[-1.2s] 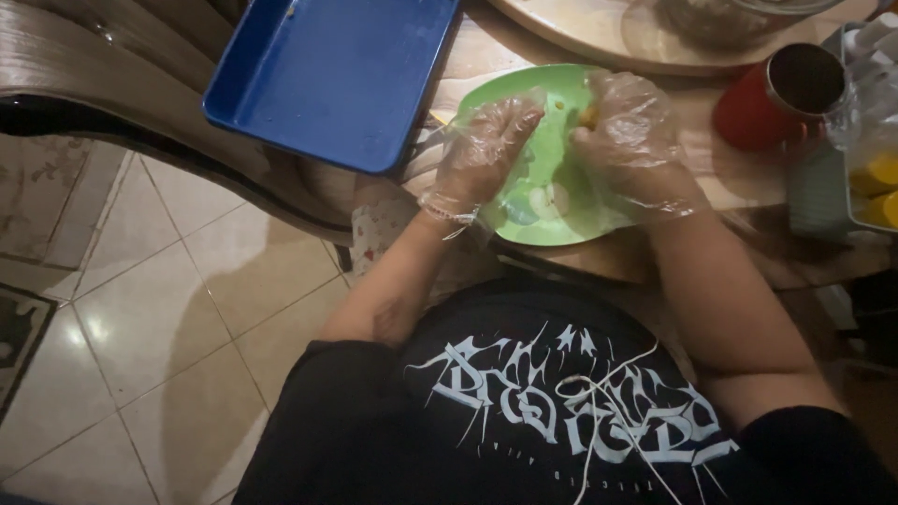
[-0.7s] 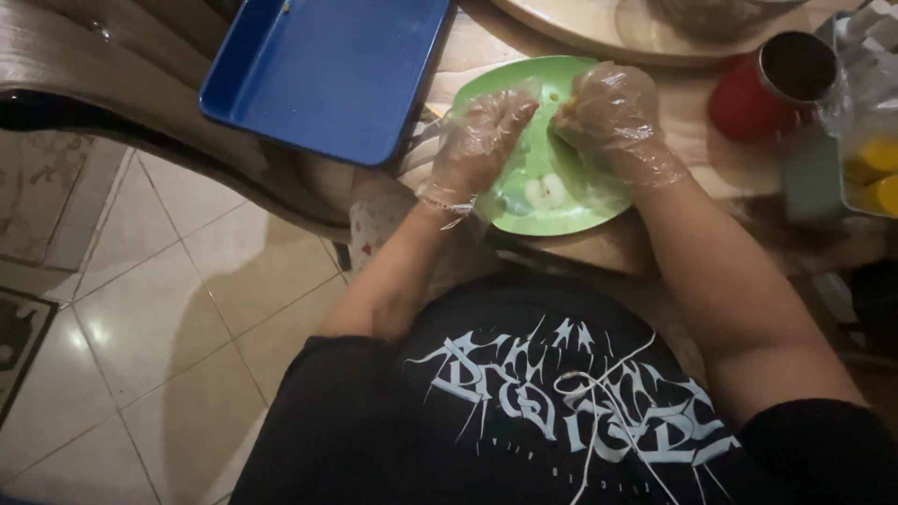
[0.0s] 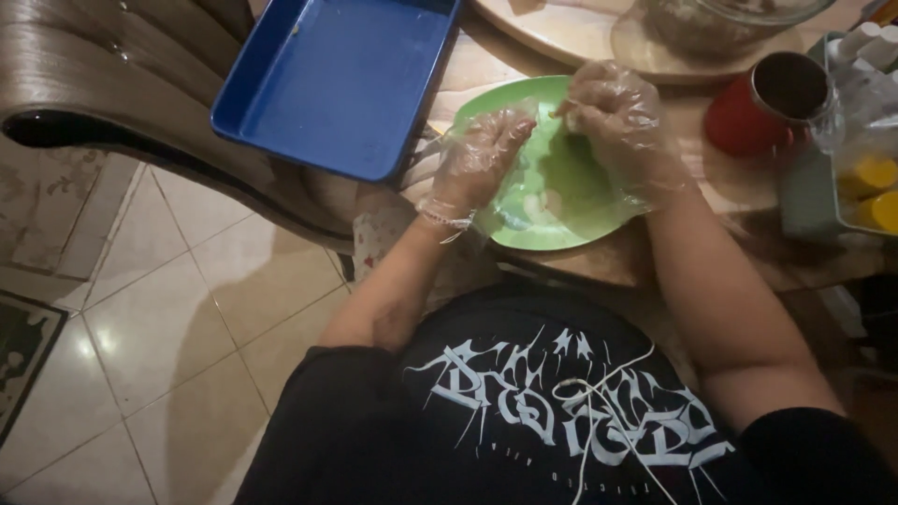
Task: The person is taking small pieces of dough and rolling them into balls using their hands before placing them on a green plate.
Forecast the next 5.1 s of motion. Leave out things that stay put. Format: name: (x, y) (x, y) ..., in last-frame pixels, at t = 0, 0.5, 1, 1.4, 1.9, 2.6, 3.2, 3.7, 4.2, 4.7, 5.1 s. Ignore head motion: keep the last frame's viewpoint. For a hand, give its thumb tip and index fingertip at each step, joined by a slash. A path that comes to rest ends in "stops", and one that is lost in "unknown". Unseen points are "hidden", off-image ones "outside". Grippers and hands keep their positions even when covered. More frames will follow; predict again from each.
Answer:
small yellow dough piece: (572, 112) (574, 118) (569, 115) (570, 117) (575, 124) (588, 120) (568, 109) (566, 115) (577, 115) (572, 117) (552, 128)
left hand: (504, 133)/(531, 117) (530, 130)/(526, 123) (527, 124)/(528, 103) (518, 129)/(533, 110) (507, 131)/(531, 118) (499, 136)/(531, 119) (522, 136)/(535, 109) (530, 122)/(532, 108) (518, 138)/(533, 114) (530, 132)/(530, 110) (531, 127)/(533, 126)
right hand: (571, 111)/(562, 115) (554, 129)/(564, 123) (578, 104)/(577, 105) (550, 124)/(577, 124) (559, 129)/(553, 123) (573, 125)/(586, 120) (559, 114)/(564, 115) (554, 125)/(555, 132) (550, 106)/(559, 95) (554, 115)/(556, 91) (539, 140)/(546, 135)

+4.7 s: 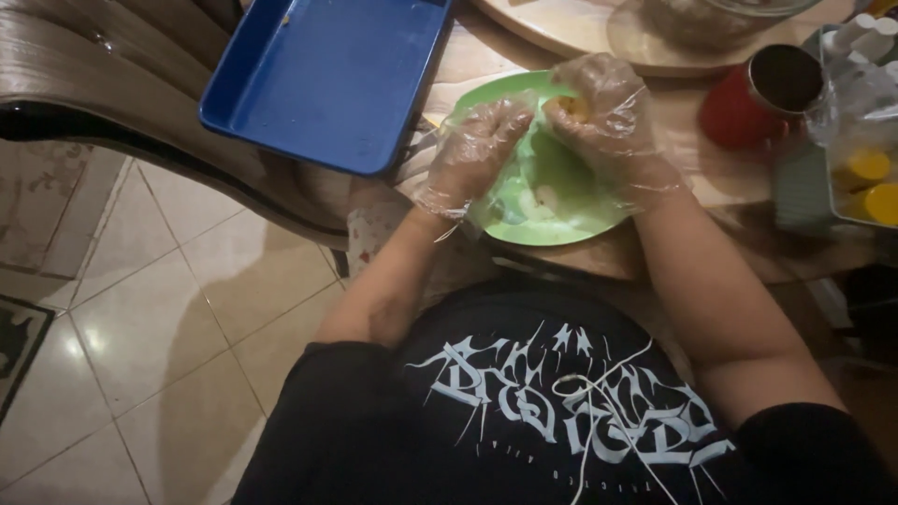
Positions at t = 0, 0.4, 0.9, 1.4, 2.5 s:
small yellow dough piece: (570, 108) (549, 120) (553, 119) (558, 98) (551, 117)
right hand: (552, 107)/(554, 82) (536, 133)/(543, 127) (537, 119)/(557, 133) (548, 96)/(566, 112) (537, 144)/(542, 135)

